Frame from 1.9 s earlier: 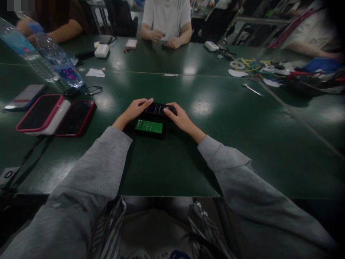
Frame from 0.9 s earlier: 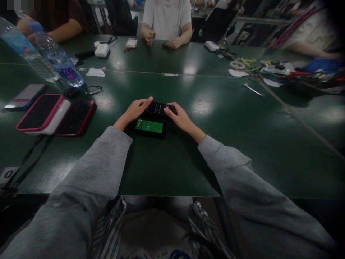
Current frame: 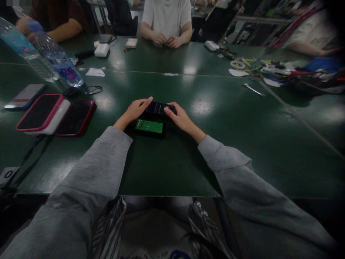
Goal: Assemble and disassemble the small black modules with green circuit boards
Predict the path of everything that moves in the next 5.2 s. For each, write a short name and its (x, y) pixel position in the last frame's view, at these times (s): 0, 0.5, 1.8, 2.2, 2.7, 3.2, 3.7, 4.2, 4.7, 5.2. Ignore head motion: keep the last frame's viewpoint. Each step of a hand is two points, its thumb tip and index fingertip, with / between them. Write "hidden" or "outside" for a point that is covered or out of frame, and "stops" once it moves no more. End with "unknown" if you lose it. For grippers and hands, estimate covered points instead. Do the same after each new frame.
right hand: (165, 109)/(165, 108) (164, 109)/(165, 108) (161, 116)/(164, 105) stops

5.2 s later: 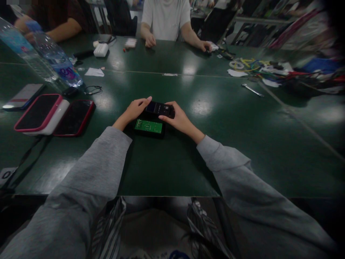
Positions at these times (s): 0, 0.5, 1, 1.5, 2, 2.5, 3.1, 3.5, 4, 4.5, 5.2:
black plastic module case: (160, 109) (160, 108) (165, 101) (181, 92) (200, 97) (205, 98) stops
green circuit board with small display: hidden hidden (162, 114) (165, 108) (165, 108) (163, 107) (181, 99) (189, 97) (190, 100) stops
black plastic module case: (149, 131) (149, 131) (149, 131) (149, 131) (149, 131) (149, 131) (149, 131) (149, 131) (149, 131) (146, 131) (161, 113)
green circuit board with small display: (148, 126) (148, 126) (148, 126) (148, 126) (148, 126) (148, 126) (148, 126) (148, 126) (148, 126) (145, 126) (161, 109)
left hand: (151, 97)/(147, 109) (149, 95)/(148, 109) (147, 93)/(151, 106) (149, 95)/(153, 104) (149, 96)/(153, 104) (149, 96)/(153, 104) (149, 97)/(153, 105) (149, 97)/(153, 105) (149, 96)/(153, 105) (147, 92)/(153, 103) (147, 94)/(152, 102)
right hand: (159, 117)/(164, 107) (160, 117)/(165, 106) (168, 107)/(173, 99) (186, 96)/(191, 92) (198, 99)/(206, 98) (173, 108)/(174, 98) (181, 106)/(185, 101) (183, 102)/(191, 95) (157, 128)/(154, 118) (152, 138)/(146, 125) (164, 121)/(163, 108)

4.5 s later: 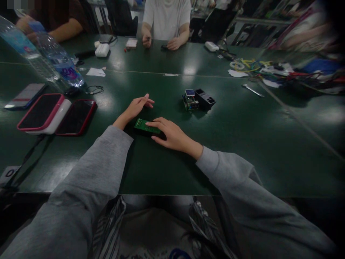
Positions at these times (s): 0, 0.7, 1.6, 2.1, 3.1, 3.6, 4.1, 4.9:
black plastic module case: (148, 130) (162, 113) (161, 113) (161, 113) (160, 113) (163, 113) (163, 111) (167, 107)
green circuit board with small display: (147, 126) (162, 109) (162, 109) (162, 109) (160, 110) (162, 110) (162, 107) (144, 108)
left hand: (149, 92)/(154, 103) (148, 94)/(153, 102) (153, 103)/(153, 103) (153, 102)/(153, 103) (153, 100)/(154, 103) (156, 103)/(153, 104) (157, 99)/(155, 101) (142, 97)/(140, 97)
right hand: (153, 137)/(147, 125) (165, 121)/(165, 108) (165, 121)/(164, 108) (165, 121)/(164, 108) (159, 125)/(162, 108) (163, 123)/(165, 105) (164, 121)/(168, 103) (168, 116)/(173, 105)

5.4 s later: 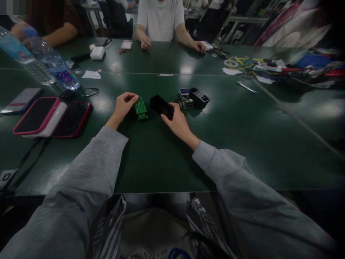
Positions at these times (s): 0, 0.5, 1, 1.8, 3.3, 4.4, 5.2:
green circuit board with small display: (141, 108) (141, 108) (141, 108) (141, 108) (142, 108) (144, 104) (151, 105)
left hand: (138, 96)/(137, 97) (140, 99)/(140, 99) (140, 98)/(140, 100) (140, 98)/(140, 100) (140, 98)/(139, 100) (140, 92)/(141, 94) (147, 96)/(147, 96)
right hand: (163, 116)/(168, 104) (162, 117)/(165, 104) (162, 117)/(165, 104) (167, 117)/(165, 102) (164, 117)/(158, 108) (164, 111)/(163, 100) (150, 103)/(152, 97)

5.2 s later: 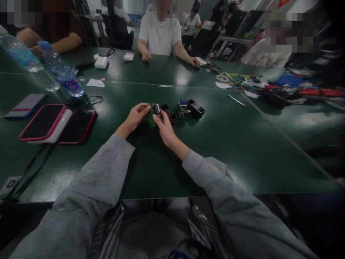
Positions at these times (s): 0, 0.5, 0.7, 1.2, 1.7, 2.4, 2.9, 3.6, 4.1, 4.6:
green circuit board with small display: (184, 109) (184, 109) (184, 109) (184, 109) (184, 109) (182, 111) (182, 111) (178, 113) (176, 113) (175, 114)
black plastic module case: (169, 114) (169, 114) (169, 114) (169, 114) (169, 114) (165, 115) (162, 116) stops
green circuit board with small display: (154, 115) (149, 115) (147, 115) stops
left hand: (151, 107)/(151, 106) (144, 104)/(145, 106) (142, 103)/(144, 106) (145, 104)/(146, 105) (145, 107)/(146, 105) (146, 105)/(148, 105) (146, 105)/(147, 105) (151, 114)/(148, 105) stops
right hand: (154, 114)/(155, 108) (146, 120)/(149, 107) (145, 122)/(147, 109) (145, 126)/(148, 114) (187, 116)/(188, 107) (172, 128)/(167, 117) (167, 128)/(162, 117) (176, 124)/(174, 116) (175, 124)/(174, 117) (180, 118)/(178, 112)

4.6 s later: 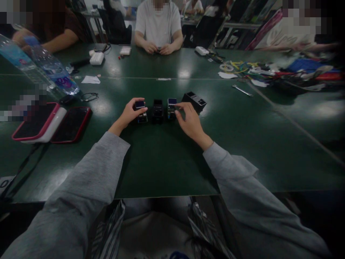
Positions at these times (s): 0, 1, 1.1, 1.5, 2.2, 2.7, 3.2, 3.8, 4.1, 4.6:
right hand: (177, 112)/(175, 106) (196, 108)/(196, 101) (195, 108)/(195, 102) (193, 108)/(195, 101) (190, 110)/(194, 103) (190, 110)/(194, 103) stops

